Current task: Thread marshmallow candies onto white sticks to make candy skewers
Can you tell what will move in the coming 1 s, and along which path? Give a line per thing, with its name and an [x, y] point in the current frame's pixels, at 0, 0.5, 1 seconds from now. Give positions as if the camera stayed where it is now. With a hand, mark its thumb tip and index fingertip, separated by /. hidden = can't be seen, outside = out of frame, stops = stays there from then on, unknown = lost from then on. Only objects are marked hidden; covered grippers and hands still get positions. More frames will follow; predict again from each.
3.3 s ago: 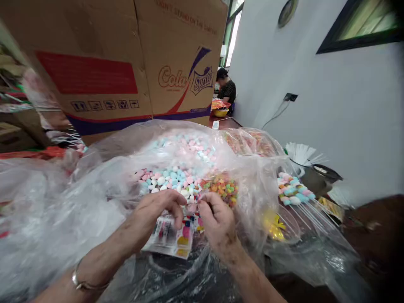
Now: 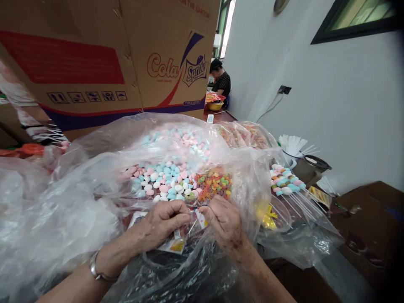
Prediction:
clear printed candy wrapper: [194, 221] [190, 228] [187, 225]
left hand: [192, 215]/[183, 228] [188, 217]/[181, 232] [180, 220]/[179, 229]
right hand: [206, 205]/[214, 225] [296, 190]/[289, 195] [309, 201]/[303, 204]

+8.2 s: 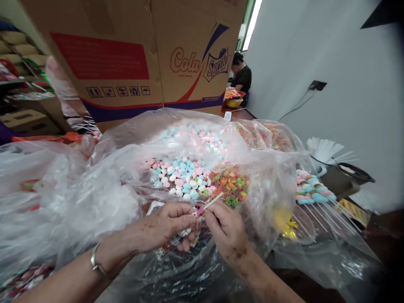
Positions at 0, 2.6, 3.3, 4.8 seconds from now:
marshmallow candy skewer: [186, 230] [208, 236] [203, 232] [169, 218]
clear printed candy wrapper: [184, 234] [208, 234] [200, 240] [169, 225]
left hand: [205, 219]/[197, 234] [217, 226]/[212, 238] [219, 212]/[210, 216] [168, 162]/[193, 183]
right hand: [209, 212]/[202, 214] [325, 202]/[312, 199] [217, 213]/[219, 230] [206, 201]/[202, 212]

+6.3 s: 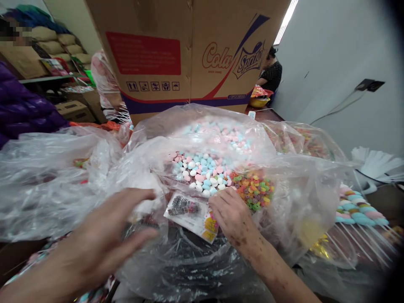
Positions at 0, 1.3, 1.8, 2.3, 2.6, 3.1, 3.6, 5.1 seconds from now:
marshmallow candy skewer: hidden hidden [325, 218] [305, 224] [263, 216] [244, 221] [226, 229] [205, 234]
clear printed candy wrapper: [193, 215] [227, 217] [226, 223] [218, 214] [215, 213] [215, 220] [213, 231] [197, 238]
left hand: [144, 234]/[148, 197] [232, 214]/[225, 224] [231, 219]/[226, 231] [218, 210]/[216, 222] [217, 209]/[211, 222] [222, 219]/[214, 229] [231, 249]/[229, 243] [232, 220]/[226, 222]
right hand: [212, 202]/[209, 211] outside/[402, 234] [352, 240]/[342, 247] [401, 276]/[375, 257] [341, 247]/[321, 234] [302, 230]/[290, 227] [273, 225]/[270, 239] [226, 219]/[224, 211]

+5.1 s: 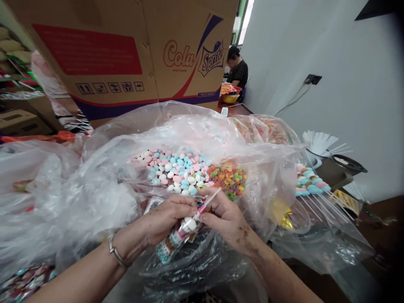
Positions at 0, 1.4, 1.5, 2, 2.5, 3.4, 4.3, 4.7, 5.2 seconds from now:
marshmallow candy skewer: [179, 237] [205, 223] [203, 227] [203, 227] [203, 228] [197, 237] [197, 227] [196, 227] [198, 184]
clear printed candy wrapper: [175, 242] [210, 224] [208, 224] [207, 223] [208, 224] [194, 244] [196, 231] [196, 232] [196, 183]
left hand: [204, 216]/[200, 219] [208, 222]/[209, 232] [208, 221]/[207, 231] [213, 218]/[206, 231] [214, 221]/[206, 233] [213, 211]/[206, 218] [213, 223]/[206, 224] [202, 231]/[203, 233] [199, 194]/[197, 192]
right hand: [200, 216]/[199, 208] [304, 198]/[295, 197] [300, 199]/[293, 200] [285, 201]/[276, 198] unknown

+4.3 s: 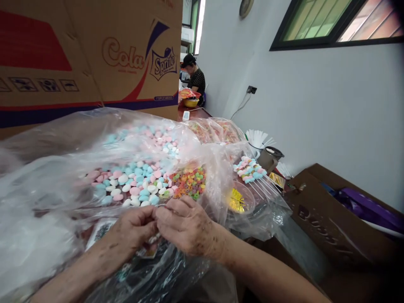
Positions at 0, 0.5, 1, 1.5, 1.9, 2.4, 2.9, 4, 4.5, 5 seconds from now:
marshmallow candy skewer: [150, 240] [152, 240] [152, 193] [138, 193] [103, 201] hidden hidden hidden hidden hidden
clear printed candy wrapper: [150, 245] [152, 245] [150, 192] [129, 195] [104, 196] hidden hidden hidden hidden hidden
clear printed candy wrapper: hidden hidden hidden hidden hidden [129, 237] [129, 237] [155, 210] [168, 212] [164, 217]
left hand: [168, 231]/[161, 233] [160, 242]/[160, 244] [154, 204]/[152, 202] [116, 192]/[130, 216] [103, 213]/[102, 198] unknown
right hand: [157, 234]/[158, 229] [157, 236]/[160, 236] [166, 183]/[162, 190] [148, 202]/[143, 211] [99, 242]/[112, 250] [149, 195]/[146, 190] [136, 186]/[129, 183] [163, 190]/[176, 205] [255, 170]/[249, 171] [265, 183]/[260, 188]

